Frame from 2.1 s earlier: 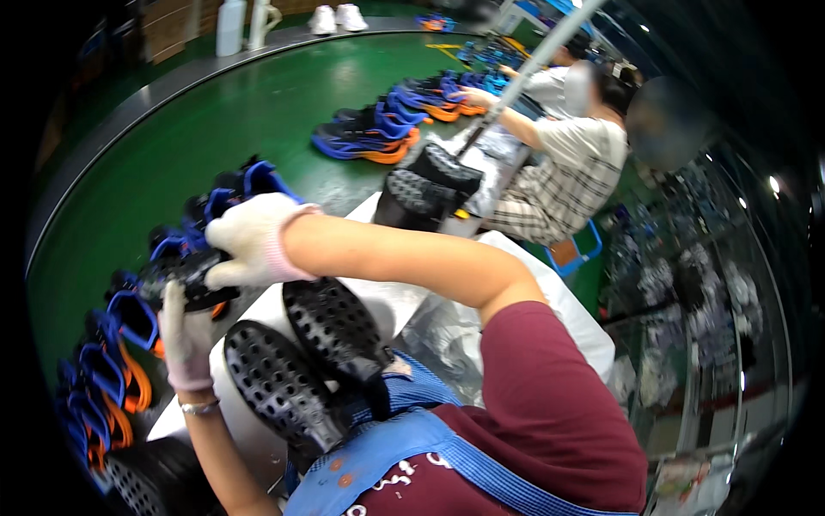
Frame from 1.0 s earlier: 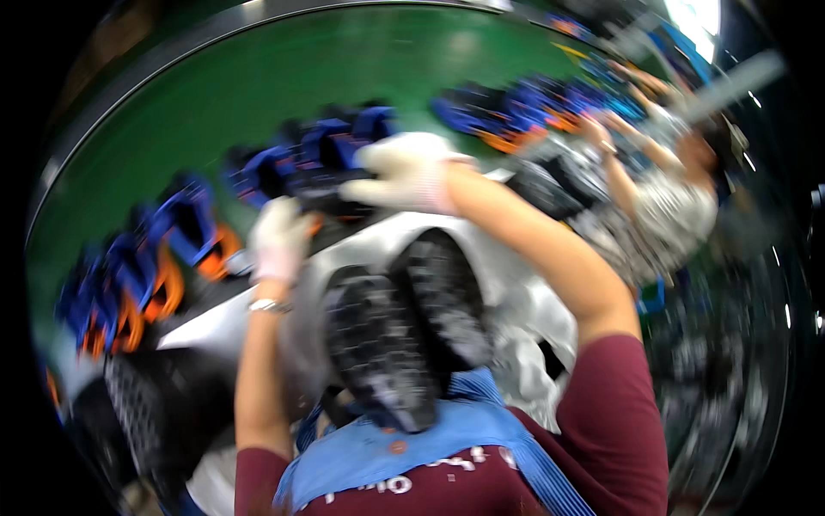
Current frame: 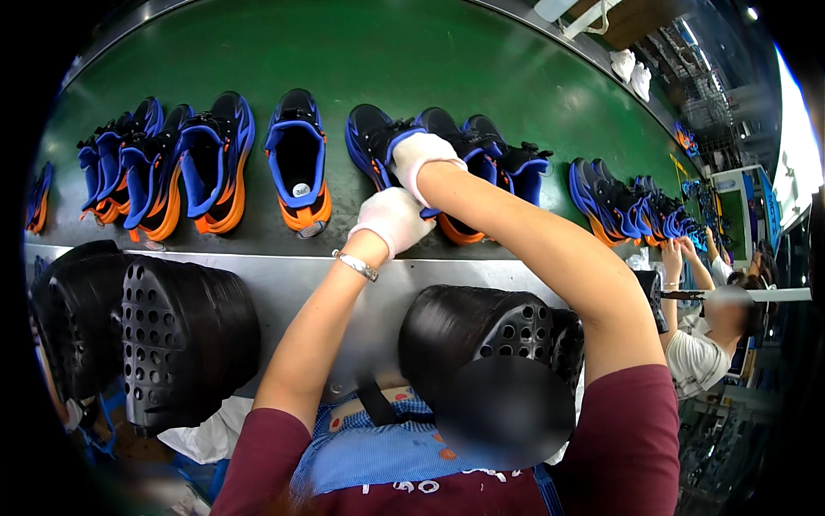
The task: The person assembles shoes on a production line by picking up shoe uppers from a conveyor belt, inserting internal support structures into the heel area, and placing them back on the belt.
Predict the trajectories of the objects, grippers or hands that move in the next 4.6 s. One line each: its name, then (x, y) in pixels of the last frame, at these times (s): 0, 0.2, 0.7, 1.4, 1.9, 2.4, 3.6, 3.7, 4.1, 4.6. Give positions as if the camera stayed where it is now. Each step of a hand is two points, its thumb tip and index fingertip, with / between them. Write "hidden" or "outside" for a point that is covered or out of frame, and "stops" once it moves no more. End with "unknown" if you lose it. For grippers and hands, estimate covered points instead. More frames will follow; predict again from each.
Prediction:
black, blue and orange sneaker: (383, 152) (376, 143) (393, 162) (339, 141) (321, 150) stops
black, blue and orange sneaker: (458, 168) (458, 168) (458, 168) (458, 168) (405, 152) (415, 162) (401, 143) (401, 143) (401, 143) (396, 150)
black perforated shoe insert: hidden hidden hidden (624, 292) (624, 291) (636, 292) (424, 164) (434, 158) (445, 179) (466, 197)
left hand: (433, 221)/(415, 214) (426, 218)/(409, 211) (410, 206)/(390, 211) (336, 183)/(328, 172) (409, 194)/(413, 167) (422, 205)/(419, 193) (432, 187)/(440, 157) (445, 166)/(448, 148) (434, 207)/(423, 194) (440, 228)/(440, 203)
right hand: (396, 158)/(402, 158) (389, 169)/(393, 163) (613, 253)/(613, 243) (623, 320)/(635, 304) (623, 323)/(635, 304) (632, 330)/(642, 312) (471, 230)/(487, 205) (480, 225)/(491, 206) (483, 226)/(516, 219) (501, 207)/(532, 217)

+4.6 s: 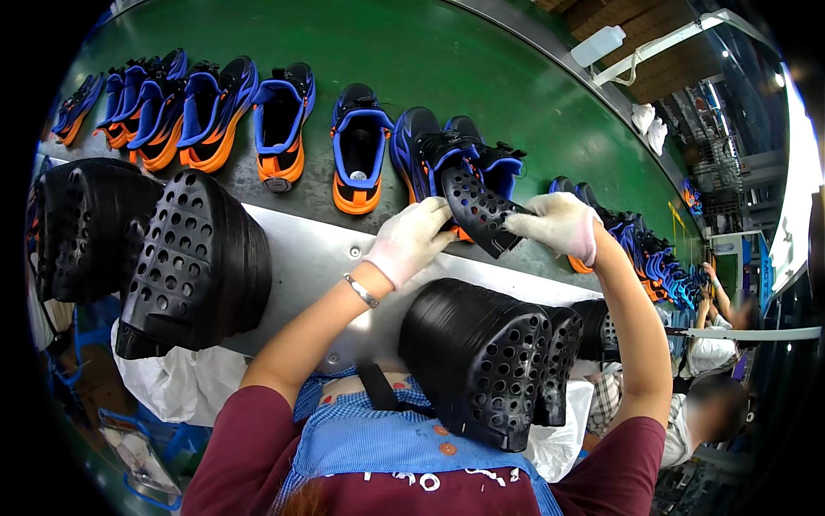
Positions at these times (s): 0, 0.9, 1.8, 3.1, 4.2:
black, blue and orange sneaker: (425, 161) (415, 157) (418, 162) (406, 146) (406, 146)
black, blue and orange sneaker: (490, 161) (490, 161) (490, 161) (490, 161) (481, 178)
black perforated shoe insert: hidden hidden (638, 331) (619, 254) (510, 200)
left hand: (452, 234)/(455, 213) (446, 232)/(436, 221) (425, 216)/(405, 203) (545, 243)/(540, 207) (496, 237)/(496, 231)
right hand: (508, 223)/(532, 238) (432, 168)/(435, 165) (655, 343)/(657, 340) (629, 304)/(650, 280) (541, 206)/(555, 213)

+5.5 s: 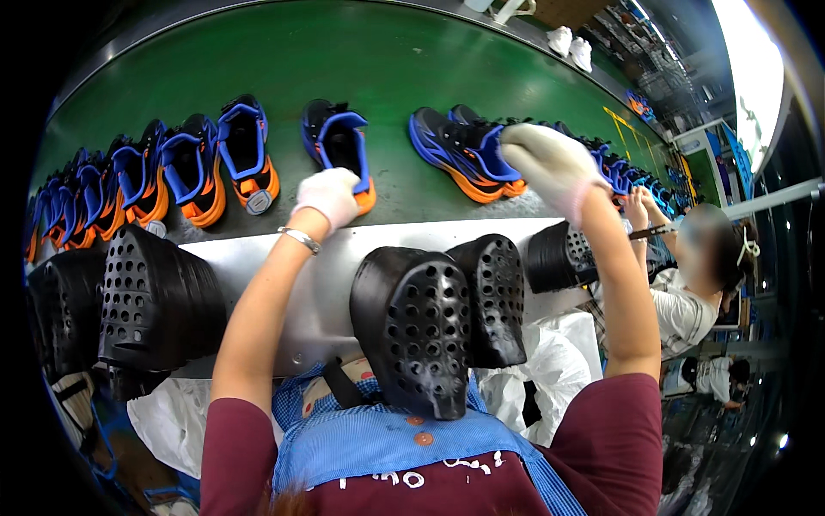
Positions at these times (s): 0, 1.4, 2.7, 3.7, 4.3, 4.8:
black, blue and orange sneaker: (338, 150) (294, 141) stops
black, blue and orange sneaker: (458, 156) (435, 154) (398, 145) (381, 138) stops
black perforated shoe insert: (576, 249) (586, 248) (432, 161) hidden hidden hidden
left hand: (369, 193)/(354, 195) (435, 188)/(424, 175) (422, 125)/(428, 132) (420, 198)/(408, 193) (421, 194)/(405, 191) (411, 186)/(392, 179)
right hand: (505, 151)/(507, 146) (587, 281)/(600, 264) (457, 183)/(467, 172) (401, 159)/(405, 157) (390, 143)/(394, 143) (546, 172)/(542, 157)

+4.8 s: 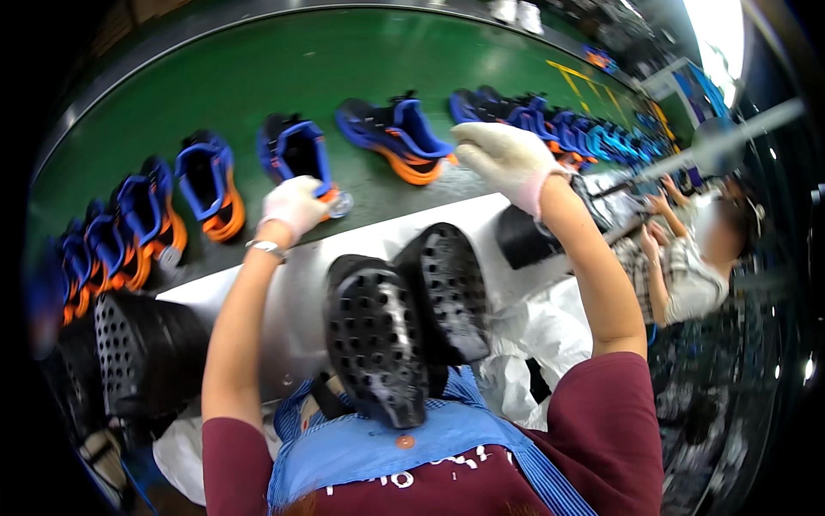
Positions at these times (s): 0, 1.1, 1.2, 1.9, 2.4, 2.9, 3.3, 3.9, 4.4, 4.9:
black, blue and orange sneaker: (298, 159) (273, 153) stops
black, blue and orange sneaker: (393, 138) (388, 146) (377, 154) (356, 154) (356, 154) (347, 154) (348, 152) (347, 146) (343, 150) (351, 153)
black perforated shoe insert: hidden (588, 211) (608, 208) (359, 162) (381, 172) (389, 161) (383, 165) hidden hidden hidden
left hand: (334, 198)/(316, 195) (409, 183)/(404, 175) (398, 184)/(389, 180) (350, 149)/(378, 146) (385, 179)/(385, 181) (386, 204)/(384, 191) (389, 203)/(382, 197) (396, 201)/(379, 206) (389, 208)/(373, 210) (368, 195)/(344, 195)
right hand: (462, 151)/(460, 134) (601, 235)/(613, 220) (613, 231)/(626, 217) (399, 185)/(404, 152) (407, 187)/(431, 183) (405, 160)/(432, 148) (385, 155)/(414, 153) (357, 154)/(361, 155) (353, 148)/(364, 152) (483, 135)/(487, 138)

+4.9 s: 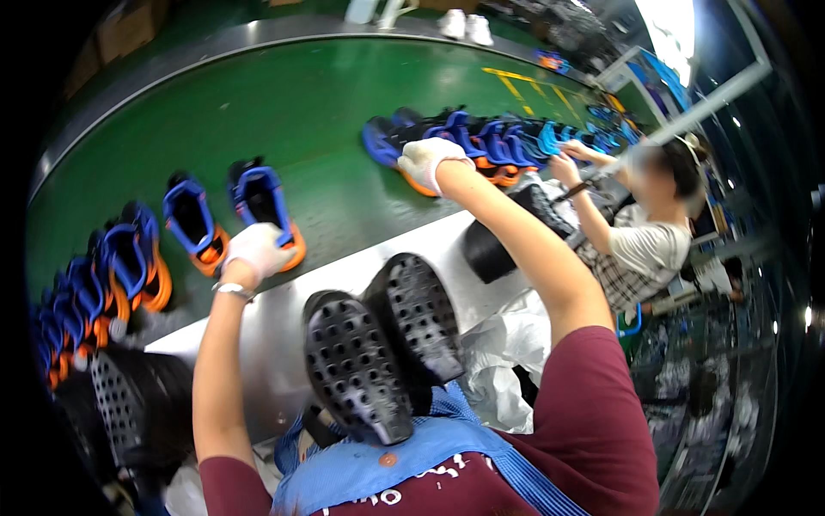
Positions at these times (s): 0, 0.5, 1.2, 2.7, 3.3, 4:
black, blue and orange sneaker: (264, 212) (245, 213) (241, 213) (216, 216) stops
black, blue and orange sneaker: (397, 152) (392, 155) (351, 183) (332, 195) (384, 227) (384, 227)
black, blue and orange sneaker: (432, 133) (417, 132) (389, 169) (366, 173) stops
black perforated shoe insert: (499, 229) (499, 229) (499, 229) (508, 224) (365, 193) (294, 203)
left hand: (291, 248)/(270, 251) (269, 250)/(255, 253) (263, 247)/(247, 251) (338, 234)/(322, 221) (324, 160)/(347, 151) (277, 169)/(294, 161)
right hand: (396, 163)/(403, 164) (419, 155)/(430, 145) (388, 189)/(387, 178) (525, 248)/(535, 230) (439, 222)/(446, 185) (345, 224)/(368, 210)

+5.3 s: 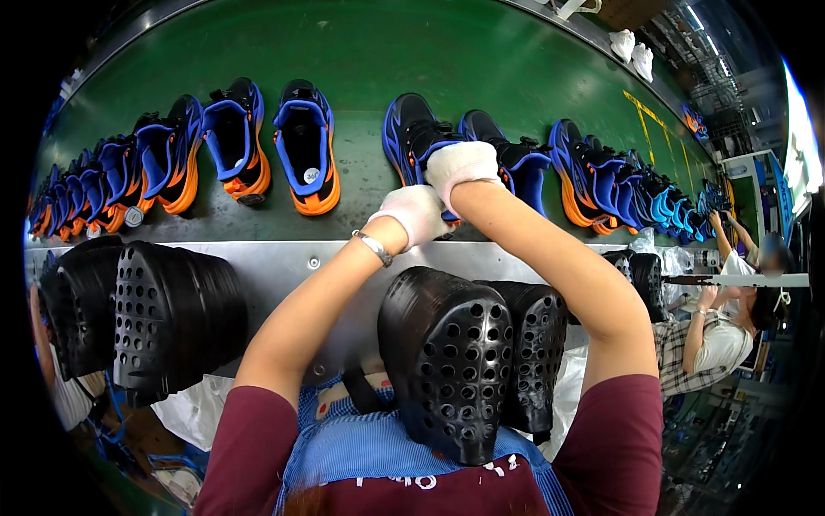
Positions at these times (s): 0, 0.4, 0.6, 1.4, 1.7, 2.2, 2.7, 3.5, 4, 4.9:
black, blue and orange sneaker: (418, 146) (414, 140) (420, 146) (423, 152) (414, 147) (381, 119) (362, 117) stops
black, blue and orange sneaker: (508, 160) (508, 160) (508, 160) (508, 160) (508, 160) (508, 160) (494, 175) (556, 249) (556, 249) (450, 146)
black perforated shoe insert: (650, 282) (650, 282) (650, 282) (650, 282) (650, 282) (648, 276) (669, 280) (497, 171) (493, 162) (466, 159)
left hand: (452, 226)/(439, 214) (440, 220)/(423, 209) (439, 217)/(420, 211) (431, 205)/(420, 181) (421, 191)/(409, 168) (383, 156)/(387, 134) (483, 215)/(494, 198) (486, 161)/(518, 148) (489, 156)/(508, 172) (476, 209)/(471, 198)
right hand: (431, 168)/(445, 171) (430, 165)/(428, 158) (427, 159)/(421, 151) (648, 284)/(646, 273) (678, 312)/(677, 306) (646, 302)/(660, 292) (661, 305)/(676, 299) (553, 244)/(567, 205) (539, 208)/(549, 208) (477, 158)/(496, 165)

